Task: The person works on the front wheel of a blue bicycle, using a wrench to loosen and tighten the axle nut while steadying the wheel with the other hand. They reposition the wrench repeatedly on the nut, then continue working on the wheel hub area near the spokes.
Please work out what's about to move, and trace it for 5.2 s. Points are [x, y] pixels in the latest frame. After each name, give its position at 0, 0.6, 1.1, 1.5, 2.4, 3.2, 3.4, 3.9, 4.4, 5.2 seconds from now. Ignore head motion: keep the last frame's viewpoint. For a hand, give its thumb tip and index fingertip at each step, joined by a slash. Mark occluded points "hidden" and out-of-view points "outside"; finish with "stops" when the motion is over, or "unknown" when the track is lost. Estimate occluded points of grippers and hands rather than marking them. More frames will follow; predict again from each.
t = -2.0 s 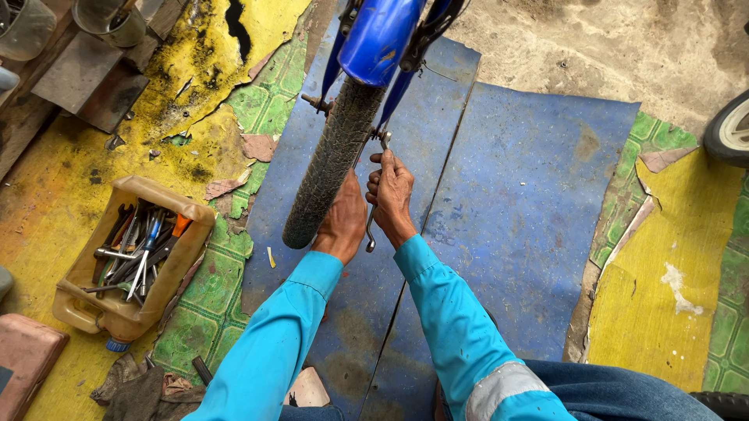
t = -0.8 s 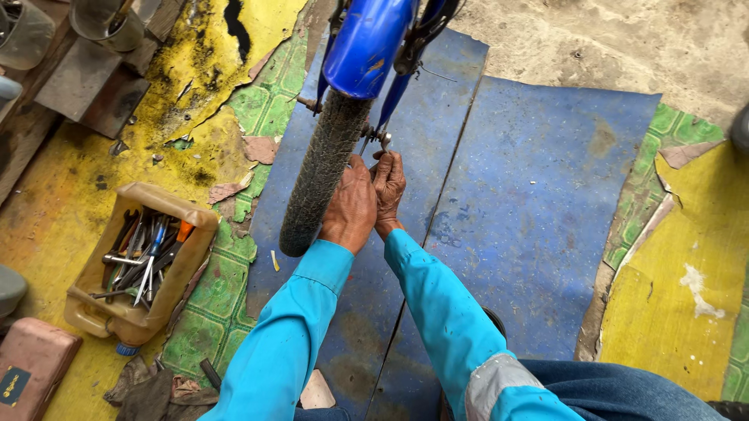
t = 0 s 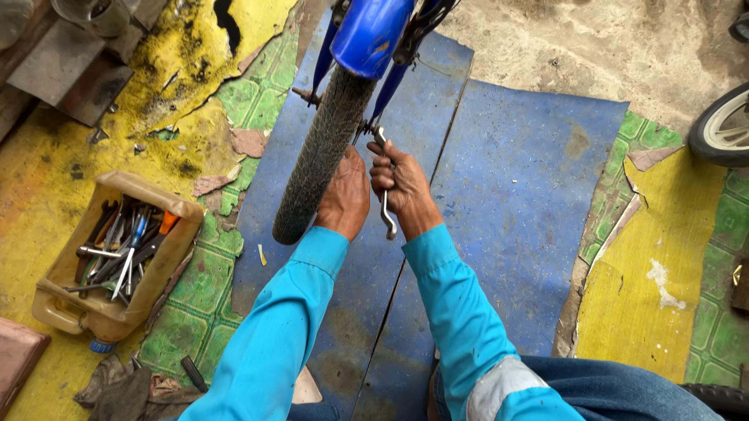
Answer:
silver offset ring wrench: [385, 187] [370, 170] [370, 169] [372, 189] [363, 190] [367, 175] [362, 182] [352, 184] [353, 169] [369, 176]
blue bicycle's front wheel: [330, 138] [331, 143] [330, 139] [305, 120] [296, 116] stops
left hand: [356, 165]/[348, 156] [355, 167]/[340, 136] [353, 168]/[342, 128] [341, 157]/[327, 122] [332, 160]/[322, 127] [339, 150]/[321, 130] [330, 145]/[318, 127] [338, 151]/[323, 134] [338, 148]/[322, 132] [336, 149]/[321, 126]
right hand: [390, 140]/[370, 144] [380, 147]/[370, 161] [387, 147]/[372, 158] [389, 149]/[371, 155] [379, 145]/[357, 150] [381, 129]/[360, 131] [377, 136]/[354, 138] [371, 140]/[352, 153] [365, 142]/[357, 158] [376, 129]/[369, 141]

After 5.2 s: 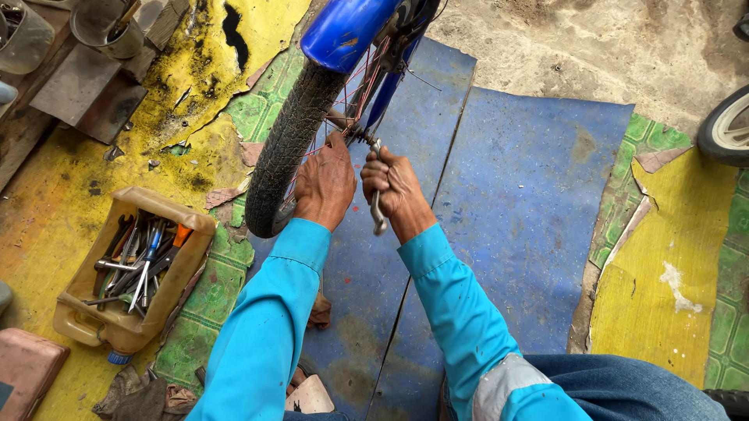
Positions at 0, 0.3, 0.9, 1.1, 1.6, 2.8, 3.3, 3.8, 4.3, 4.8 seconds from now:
silver offset ring wrench: [377, 188] [374, 182] [360, 187] [359, 188] [360, 194] [371, 200] [383, 188] [370, 195] [364, 189] [364, 193]
right hand: [382, 143]/[376, 155] [379, 139]/[375, 149] [372, 158]/[360, 174] [371, 157]/[357, 174] [378, 158]/[359, 176] [386, 155]/[370, 175] [385, 142]/[381, 154] [382, 149]/[369, 167] [374, 158]/[363, 174] [378, 156]/[362, 177]

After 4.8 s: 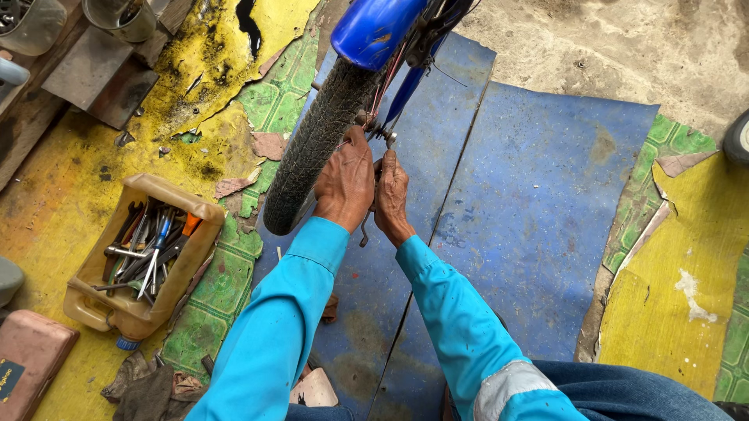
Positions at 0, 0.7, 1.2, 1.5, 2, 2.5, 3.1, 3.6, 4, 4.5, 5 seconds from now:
silver offset ring wrench: [377, 189] [378, 188] [381, 169] [383, 173] [389, 194] [399, 186] [382, 193] [384, 161] [383, 175] [388, 193] [400, 190]
left hand: [367, 159]/[347, 136] [369, 160]/[350, 139] [363, 160]/[353, 131] [363, 154]/[354, 115] [362, 158]/[355, 143] [368, 157]/[357, 138] [366, 160]/[353, 137] [362, 158]/[349, 115] [362, 153]/[352, 113] [361, 154]/[355, 136] [363, 156]/[356, 137]
right hand: [393, 153]/[376, 173] [392, 153]/[375, 175] [388, 149]/[379, 164] [398, 153]/[382, 167] [402, 145]/[383, 162] [403, 136]/[395, 147] [399, 148]/[381, 170] [390, 148]/[381, 161] [400, 153]/[384, 172] [405, 156]/[386, 166] [407, 146]/[389, 152]

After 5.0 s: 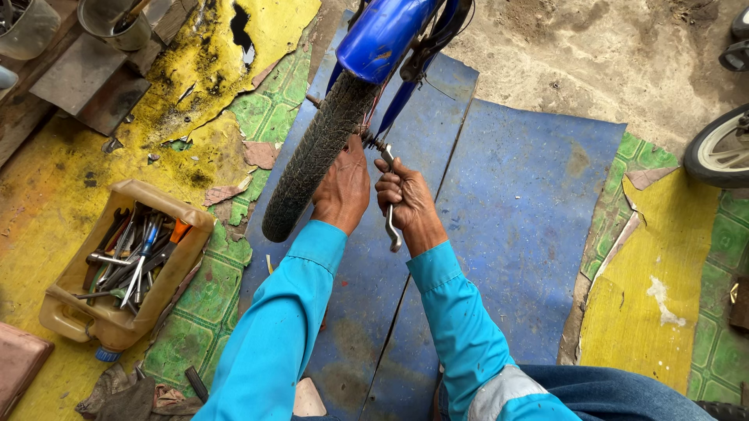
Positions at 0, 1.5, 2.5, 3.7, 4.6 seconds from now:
silver offset ring wrench: [391, 199] [377, 179] [380, 199] [384, 171] [392, 201]
left hand: [355, 165]/[349, 147] [358, 167]/[348, 129] [363, 157]/[351, 125] [360, 160]/[351, 118] [358, 160]/[351, 138]
right hand: [397, 157]/[380, 163] [384, 165]/[376, 177] [398, 155]/[382, 172] [380, 166]/[381, 152] [393, 160]/[382, 167]

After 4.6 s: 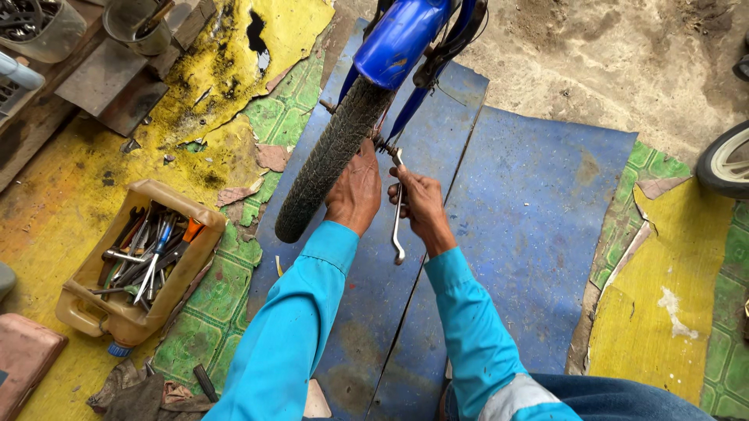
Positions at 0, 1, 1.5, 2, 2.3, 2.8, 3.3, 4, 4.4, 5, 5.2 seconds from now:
silver offset ring wrench: [399, 207] [397, 201] [382, 205] [395, 180] [407, 180] [394, 206] [410, 198] [401, 199] [395, 202] [396, 175] [398, 176]
right hand: [401, 166]/[389, 173] [396, 175]/[384, 172] [377, 202]/[381, 191] [386, 173]/[393, 163] [392, 179]/[394, 178] [397, 188]/[393, 198] [411, 174]/[397, 180] [402, 175]/[389, 182] [396, 182]/[390, 190] [387, 169]/[391, 165] [387, 171]/[391, 169]

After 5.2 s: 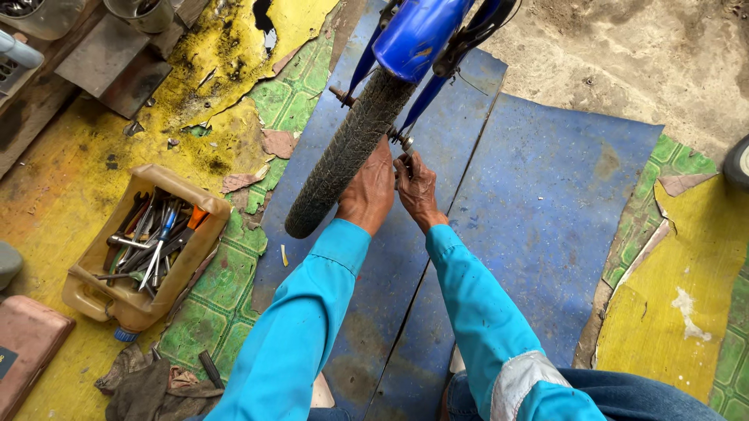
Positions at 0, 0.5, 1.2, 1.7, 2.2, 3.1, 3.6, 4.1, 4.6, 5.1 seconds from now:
silver offset ring wrench: [407, 166] [403, 196] [418, 189] [407, 192] [404, 167] [398, 194] [410, 197] [411, 192] [389, 191] [404, 168]
left hand: [379, 163]/[372, 129] [376, 157]/[371, 138] [380, 161]/[375, 142] [381, 151]/[374, 113] [378, 156]/[370, 117] [378, 155]/[368, 137] [383, 157]/[370, 140] [379, 156]/[372, 135] [374, 157]/[370, 140] [379, 160]/[373, 135]
right hand: [397, 161]/[401, 159] [409, 179]/[404, 191] [419, 163]/[413, 176] [410, 169]/[405, 180] [393, 165]/[397, 162] [406, 175]/[397, 190] [416, 164]/[408, 185] [411, 162]/[407, 179] [383, 188]/[382, 190] [395, 164]/[398, 163]

